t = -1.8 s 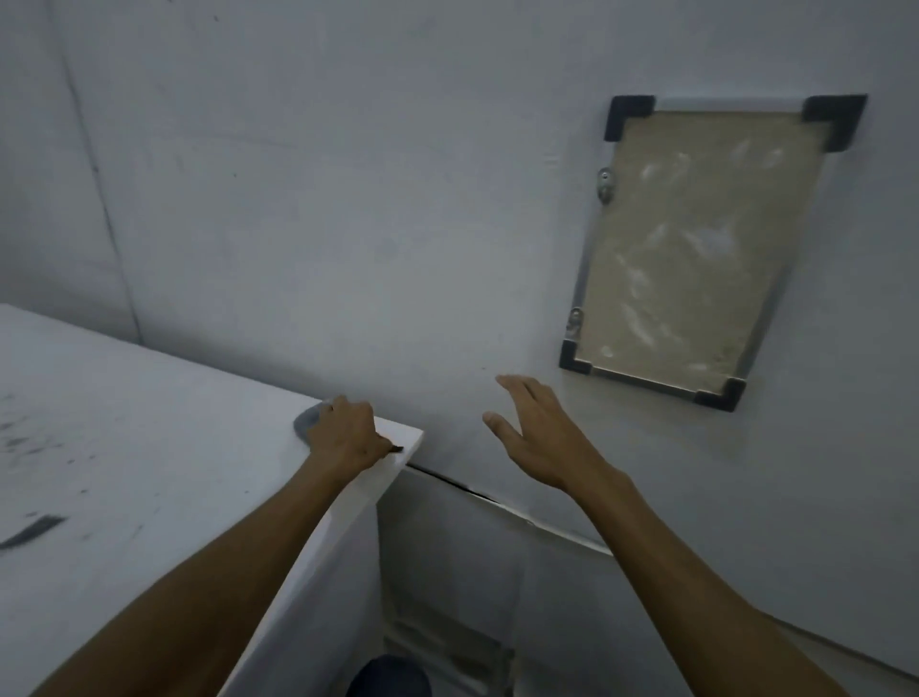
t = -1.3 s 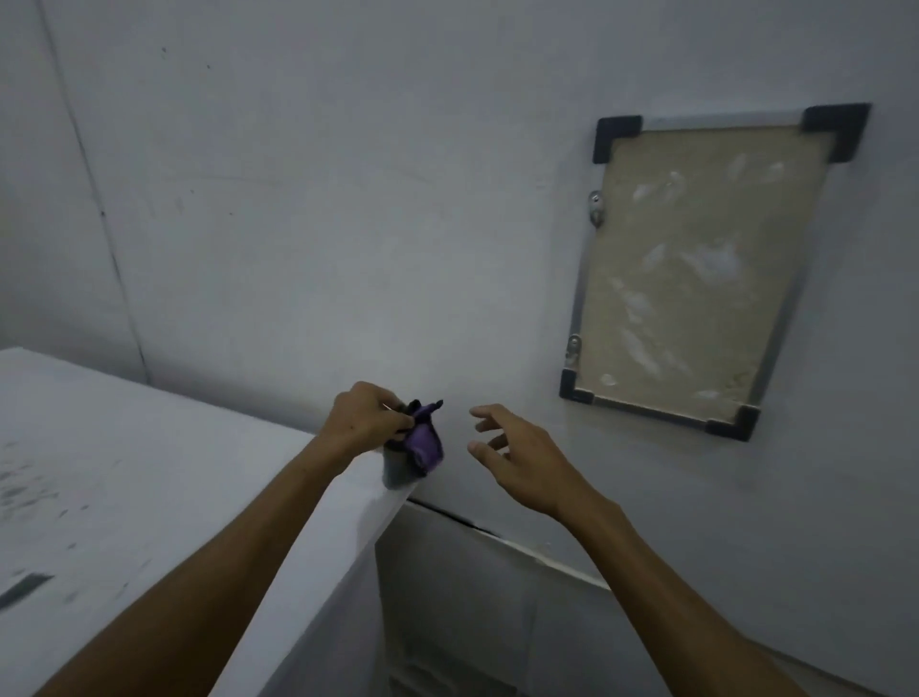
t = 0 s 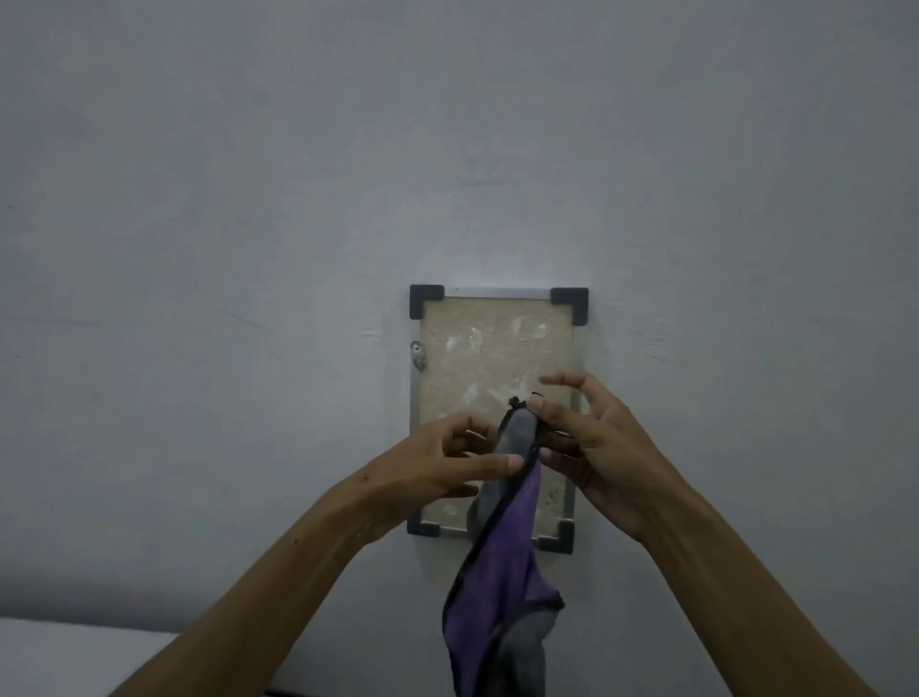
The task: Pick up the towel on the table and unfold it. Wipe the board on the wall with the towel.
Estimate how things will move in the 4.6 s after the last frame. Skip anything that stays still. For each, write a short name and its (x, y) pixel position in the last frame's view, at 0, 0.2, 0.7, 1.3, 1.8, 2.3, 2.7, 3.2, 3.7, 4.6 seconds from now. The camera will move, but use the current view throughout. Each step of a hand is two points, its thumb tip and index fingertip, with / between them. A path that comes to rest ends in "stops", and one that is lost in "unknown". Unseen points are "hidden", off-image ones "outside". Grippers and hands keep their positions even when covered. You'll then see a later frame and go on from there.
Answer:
purple and gray towel: (501, 575) (537, 566) (492, 573) (637, 578) (626, 489) (648, 460) (580, 463) (580, 457) (567, 446) (547, 470)
left hand: (516, 463)/(508, 447) (526, 499)/(522, 475) (512, 421)/(505, 433) (554, 438)/(567, 456) (624, 403)/(621, 408) (521, 293)/(516, 283) (483, 291)/(486, 284) (479, 296)/(489, 283) stops
right hand: (534, 398)/(535, 377) (557, 389)/(545, 376) (584, 464)/(572, 452) (603, 389)/(564, 395) (623, 354)/(607, 349) (588, 314)/(587, 303) (558, 353)/(549, 342) (554, 369)/(537, 349) (552, 320)/(547, 310) (548, 339)/(546, 334)

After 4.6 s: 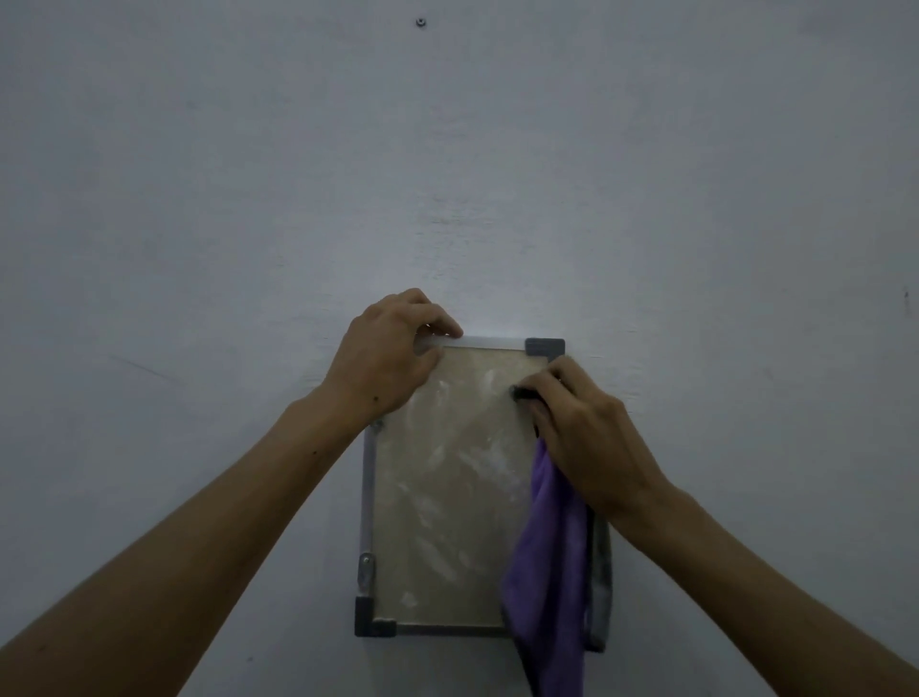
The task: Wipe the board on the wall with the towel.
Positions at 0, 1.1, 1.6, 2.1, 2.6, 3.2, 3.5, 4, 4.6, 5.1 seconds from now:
purple and gray towel: (556, 568) (565, 545) (540, 569) (531, 558) (521, 531) (520, 568) (501, 548) (504, 571) (497, 530) (499, 570)
left hand: (445, 344)/(459, 331) (432, 348)/(460, 329) (428, 347)/(458, 326) (428, 345)/(443, 321) (431, 345)/(440, 321) (432, 346)/(442, 322) (434, 345)/(442, 323) (430, 346)/(442, 322) (399, 338)/(427, 325) (400, 338)/(425, 325)
right hand: (529, 396)/(524, 388) (523, 390)/(509, 376) (505, 433)/(490, 414) (496, 404)/(487, 389) (501, 362)/(492, 353) (480, 412)/(467, 399) (483, 382)/(475, 370) (460, 425)/(449, 407) (482, 355)/(478, 350) (469, 397)/(470, 393)

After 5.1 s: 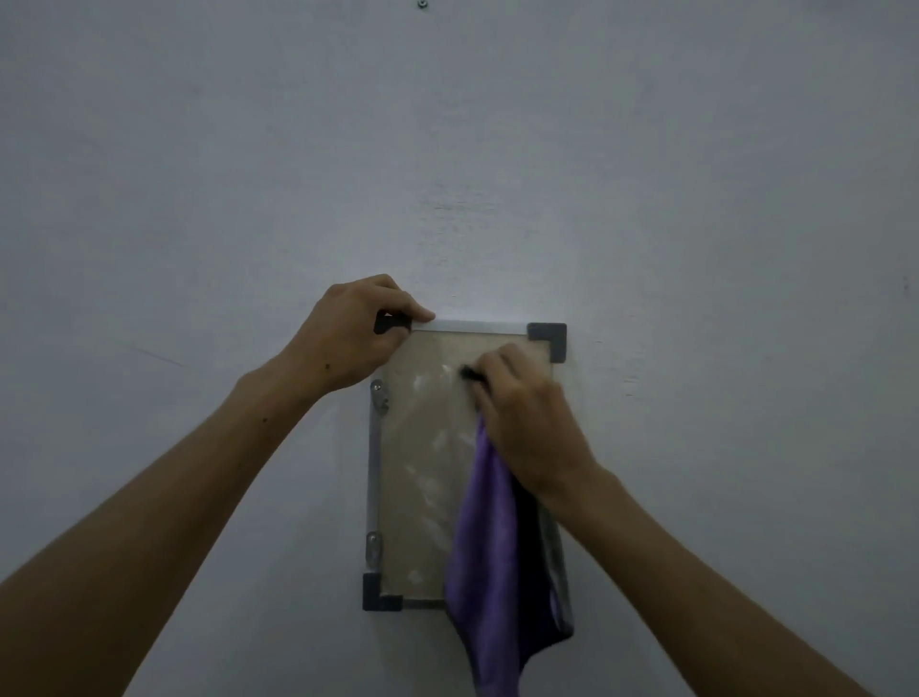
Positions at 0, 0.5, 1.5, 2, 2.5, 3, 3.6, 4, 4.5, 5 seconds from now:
purple and gray towel: (503, 546) (481, 535) (470, 533) (455, 565) (457, 545) (441, 511) (428, 548) (405, 551) (400, 524) (400, 522)
left hand: (404, 324)/(429, 311) (402, 322)/(431, 311) (400, 327)/(406, 305) (395, 328)/(407, 306) (393, 323)/(408, 304) (382, 331)/(407, 308) (381, 336)/(401, 308) stops
right hand: (473, 380)/(473, 376) (468, 362)/(473, 359) (491, 352)/(498, 353) (431, 412)/(431, 395) (433, 393)/(428, 376) (426, 343)/(423, 334) (408, 419)/(398, 404) (391, 403)/(385, 395) (397, 352)/(398, 349) (400, 344)/(397, 338)

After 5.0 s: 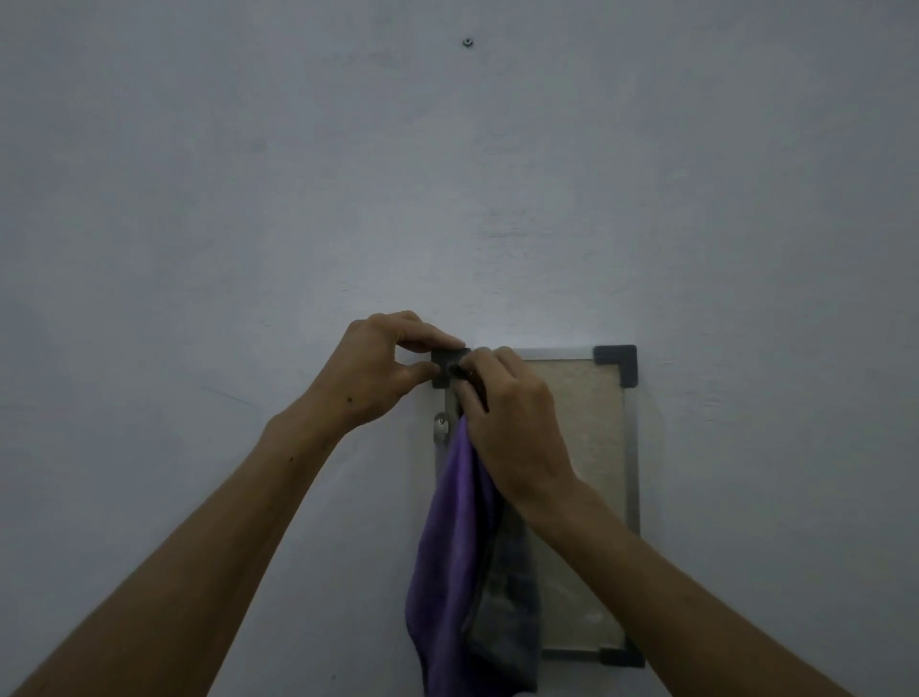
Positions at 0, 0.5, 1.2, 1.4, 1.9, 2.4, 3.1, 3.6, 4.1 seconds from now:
purple and gray towel: (474, 563) (502, 562) (532, 599) (507, 565) (503, 565) (507, 560) (490, 544) (482, 567) (581, 554)
left hand: (440, 366)/(460, 339) (448, 361)/(468, 340) (448, 358)/(481, 337) (443, 359)/(482, 336) (443, 360)/(480, 337) (441, 362)/(475, 339) (452, 366)/(479, 337) (441, 361)/(467, 334) (459, 365)/(464, 333)
right hand: (463, 376)/(459, 369) (506, 385)/(505, 372) (479, 390)/(477, 376) (569, 381)/(575, 378) (507, 364)/(511, 359) (545, 367)/(552, 365) (561, 362)/(565, 357) (458, 363)/(463, 352) (589, 358)/(594, 352)

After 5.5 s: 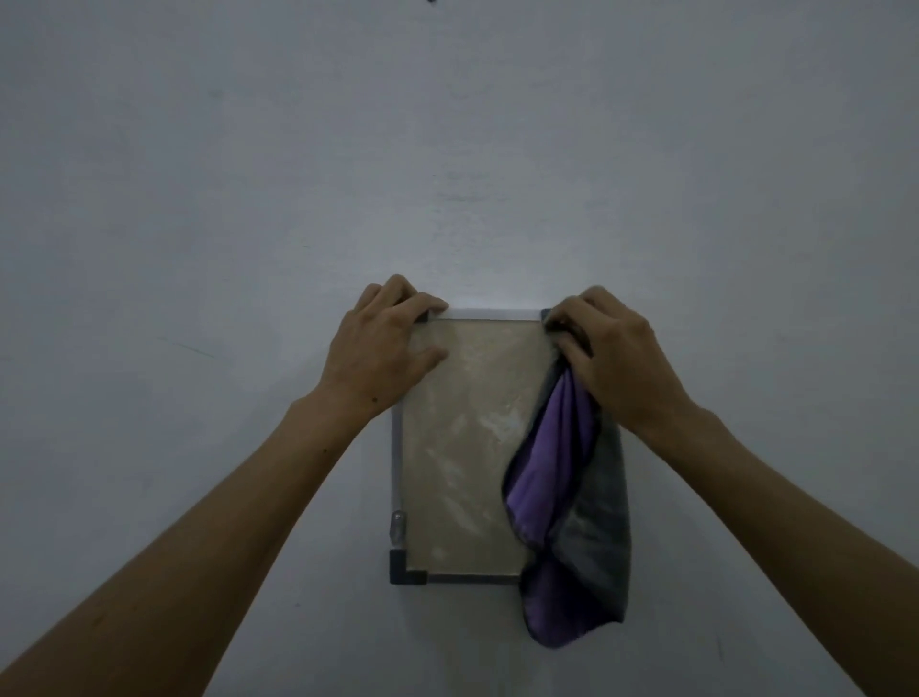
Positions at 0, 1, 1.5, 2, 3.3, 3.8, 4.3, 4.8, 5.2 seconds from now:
purple and gray towel: (569, 496) (571, 549) (569, 554) (565, 526) (511, 557) (518, 553) (515, 550) (493, 531) (473, 537)
left hand: (448, 348)/(442, 303) (448, 350)/(453, 298) (449, 354)/(450, 299) (452, 358)/(450, 301) (452, 359)/(451, 301) (452, 359)/(451, 302) (447, 361)/(451, 300) (424, 338)/(441, 298) (413, 343)/(430, 292)
right hand: (556, 332)/(552, 326) (545, 411)/(542, 405) (548, 412)/(544, 407) (559, 379)/(559, 374) (521, 401)/(530, 406) (532, 399)/(542, 404) (528, 394)/(538, 399) (537, 372)/(547, 373) (477, 379)/(481, 377)

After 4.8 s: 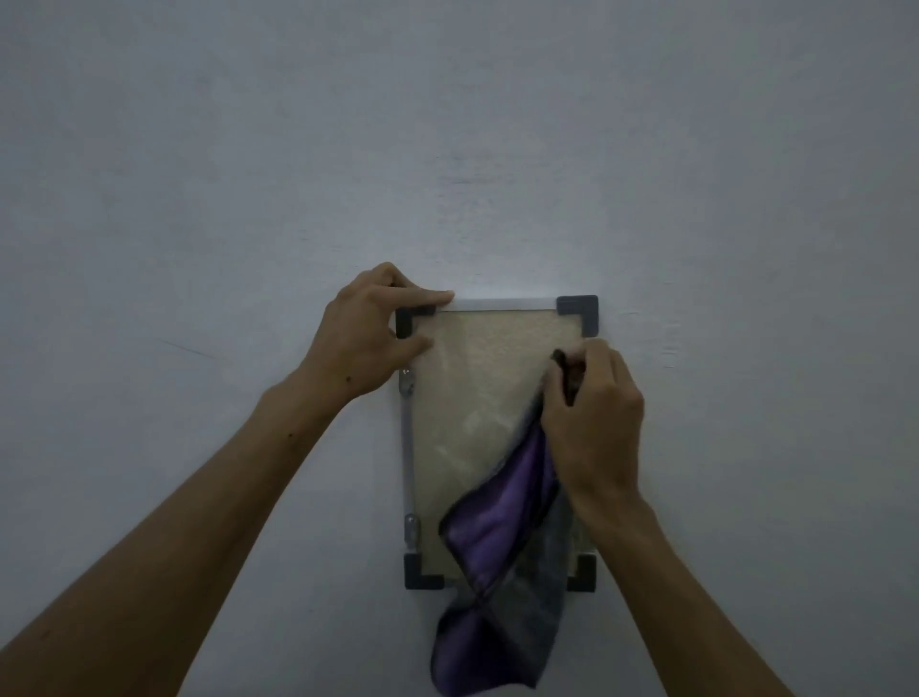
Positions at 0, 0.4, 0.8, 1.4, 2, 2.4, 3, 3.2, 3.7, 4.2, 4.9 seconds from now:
purple and gray towel: (511, 535) (489, 542) (476, 547) (439, 515) (443, 516) (481, 527) (464, 574) (474, 553) (473, 562) (465, 574) (469, 586)
left hand: (432, 332)/(448, 288) (420, 338)/(437, 283) (406, 335)/(430, 284) (407, 333)/(429, 286) (407, 339)/(431, 288) (413, 357)/(433, 294) (415, 372)/(432, 296) stops
right hand: (553, 365)/(564, 365) (489, 374)/(493, 371) (434, 380)/(431, 374) (434, 350)/(425, 330) (443, 361)/(434, 342) (470, 370)/(468, 358) (441, 421)/(433, 406) (510, 401)/(512, 396) (496, 402)/(502, 395) (435, 397)/(435, 396) (437, 408)/(434, 389)

